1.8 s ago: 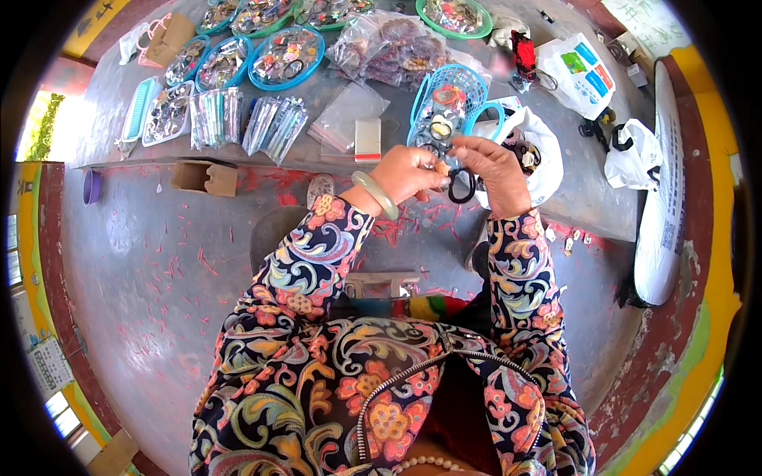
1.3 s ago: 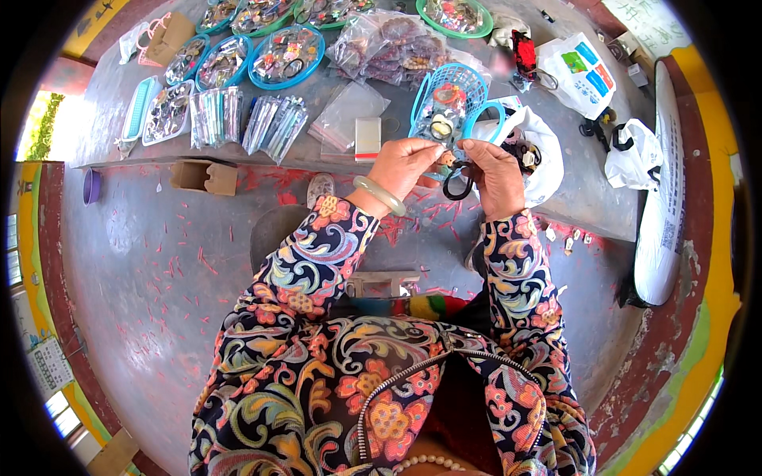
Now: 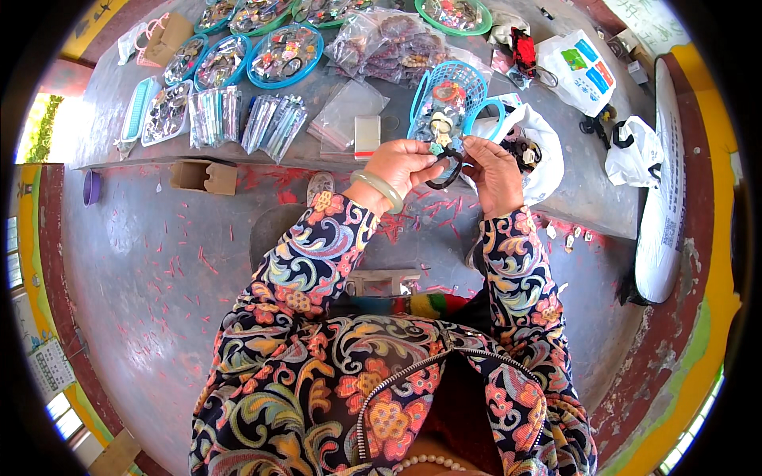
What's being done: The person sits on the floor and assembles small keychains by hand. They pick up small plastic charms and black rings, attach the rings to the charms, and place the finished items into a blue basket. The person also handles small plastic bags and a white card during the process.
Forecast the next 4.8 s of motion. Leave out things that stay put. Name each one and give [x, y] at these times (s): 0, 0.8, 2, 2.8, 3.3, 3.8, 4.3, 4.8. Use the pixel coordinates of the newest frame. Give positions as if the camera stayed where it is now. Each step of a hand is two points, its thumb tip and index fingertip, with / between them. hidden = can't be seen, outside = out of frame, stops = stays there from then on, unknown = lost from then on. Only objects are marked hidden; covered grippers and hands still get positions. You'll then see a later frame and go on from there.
black ring with charm in a clear wrapper: [444, 168] [446, 177] [441, 166] [434, 176] [458, 125] [441, 137] [449, 149] [450, 150]
left hand: [431, 154]/[436, 151] [438, 163]/[442, 163] [438, 147]/[442, 145] [427, 134]/[434, 148] [428, 129]/[434, 132] [431, 143]/[439, 140] [437, 147]/[447, 147] [437, 150]/[444, 146]
right hand: [472, 142]/[467, 140] [484, 136]/[476, 135] [457, 149]/[453, 145] [458, 171]/[441, 148] [468, 143]/[461, 142] [457, 143]/[456, 134] [468, 141]/[465, 135] [465, 140]/[459, 133]

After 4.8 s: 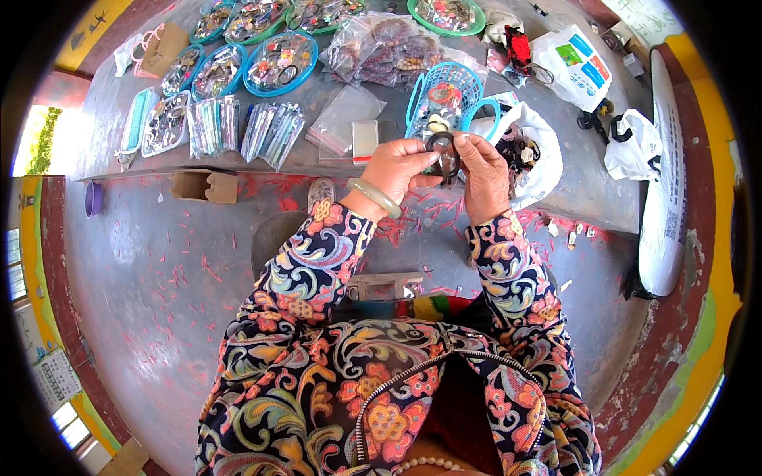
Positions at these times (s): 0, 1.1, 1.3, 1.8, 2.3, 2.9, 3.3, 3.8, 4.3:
black ring with charm in a clear wrapper: [442, 156] [473, 123] [448, 128] [448, 128] [448, 128] hidden hidden hidden hidden
left hand: [433, 154]/[440, 149] [393, 128]/[405, 132] [395, 126]/[408, 132] [369, 119]/[381, 123] [337, 110]/[351, 113] [359, 254]/[360, 247] [367, 250]/[368, 245] stops
right hand: [461, 142]/[455, 136] [487, 140]/[483, 143] [482, 132]/[476, 134] [497, 142]/[484, 145] [558, 244]/[552, 242] [531, 213]/[526, 211] [494, 212]/[491, 211] [491, 225]/[486, 222] [492, 217]/[485, 215]

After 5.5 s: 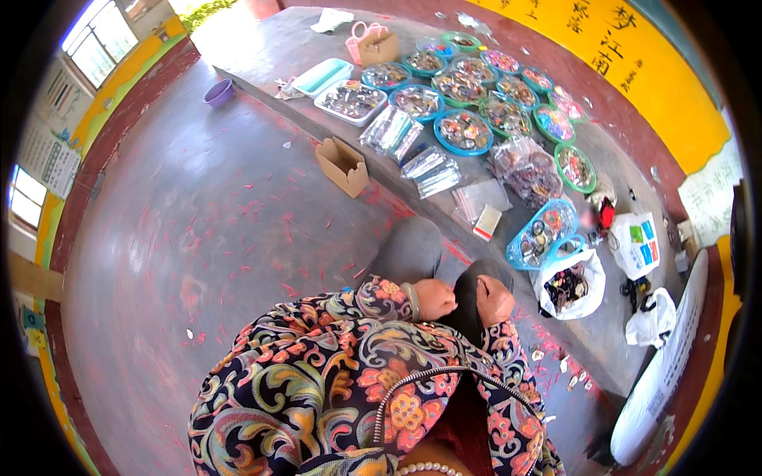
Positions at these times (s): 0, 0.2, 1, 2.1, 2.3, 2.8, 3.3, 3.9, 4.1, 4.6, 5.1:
white card-like pack of small bags with a red stripe: [487, 223] [487, 223] [487, 223] [514, 195] [537, 173] [511, 241] [501, 256] [496, 259] [486, 260] [490, 267] [492, 262]
left hand: [453, 309]/[444, 308] [451, 314]/[442, 312] [463, 232]/[452, 235] [506, 210]/[505, 208] [521, 193]/[526, 186] [487, 245]/[494, 245] [481, 264]/[483, 259] [476, 267]/[478, 262] [469, 267]/[471, 263] [468, 274]/[470, 271] [475, 269]/[475, 265]
right hand: [483, 282]/[483, 278] [482, 285]/[482, 281] [474, 298]/[479, 281] [487, 300]/[490, 284] [488, 297]/[491, 282] [499, 277]/[499, 271] [497, 257]/[493, 265] [495, 262]/[491, 270] stops

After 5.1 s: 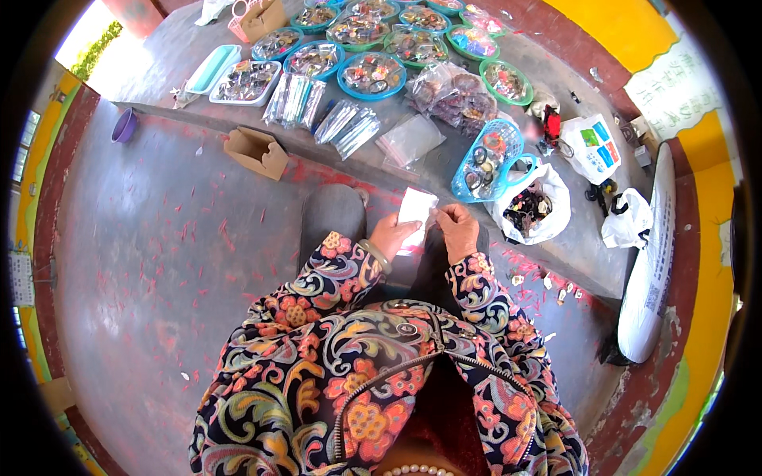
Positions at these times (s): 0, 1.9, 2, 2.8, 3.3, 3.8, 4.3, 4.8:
white card-like pack of small bags with a red stripe: [413, 220] [423, 161] stops
small clear plastic bag: [431, 219] [447, 219] [443, 219] [436, 222] [430, 224] [422, 230] [423, 217] [418, 227]
left hand: [417, 222]/[418, 216] [421, 168]/[414, 167] [407, 173]/[403, 173] [432, 232]/[443, 212] [417, 219]/[420, 219] [416, 220]/[417, 222] [416, 223]/[419, 221] [414, 217]/[422, 219]
right hand: [435, 211]/[438, 214] [456, 209]/[458, 210] [454, 207]/[456, 208] [448, 218]/[442, 224] [448, 216]/[430, 217] [428, 235]/[424, 234] [430, 235]/[432, 233] [425, 240]/[432, 241]

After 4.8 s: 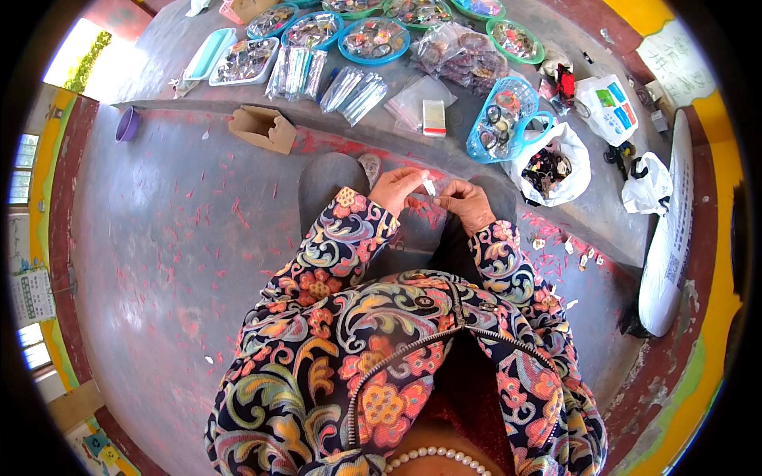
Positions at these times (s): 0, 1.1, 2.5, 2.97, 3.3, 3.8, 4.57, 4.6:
small clear plastic bag: [429, 188] [436, 182] [432, 196] [433, 186] [421, 205] hidden hidden hidden
left hand: [423, 177]/[432, 179] [422, 180]/[430, 173] [430, 199]/[431, 201] [418, 194]/[412, 193] [412, 207]/[412, 203] [418, 200]/[415, 196] [426, 187]/[429, 191] [426, 187]/[429, 190]
right hand: [436, 201]/[444, 202] [447, 195]/[450, 194] [451, 183]/[449, 183] [440, 195]/[437, 180] [430, 215]/[425, 208] [431, 220]/[434, 219] [426, 207]/[433, 207] [426, 208]/[433, 208]

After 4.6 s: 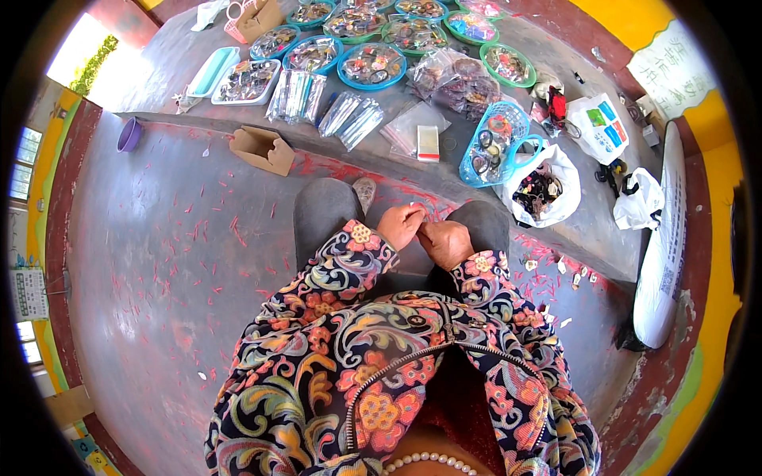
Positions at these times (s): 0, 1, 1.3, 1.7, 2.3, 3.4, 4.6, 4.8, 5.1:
small clear plastic bag: hidden [426, 223] [424, 222] [420, 221] [430, 225] [438, 231] stops
left hand: [421, 213]/[424, 216] [417, 221]/[423, 215] [416, 221]/[422, 215] [410, 218]/[416, 214] [415, 221]/[422, 221] [430, 230]/[434, 232] stops
right hand: [421, 233]/[428, 233] [435, 217]/[435, 215] [434, 218]/[435, 216] [453, 213]/[453, 209] [557, 213]/[556, 211] [540, 204]/[543, 203] [560, 190]/[560, 191] [566, 186]/[562, 188] [572, 184]/[566, 180]

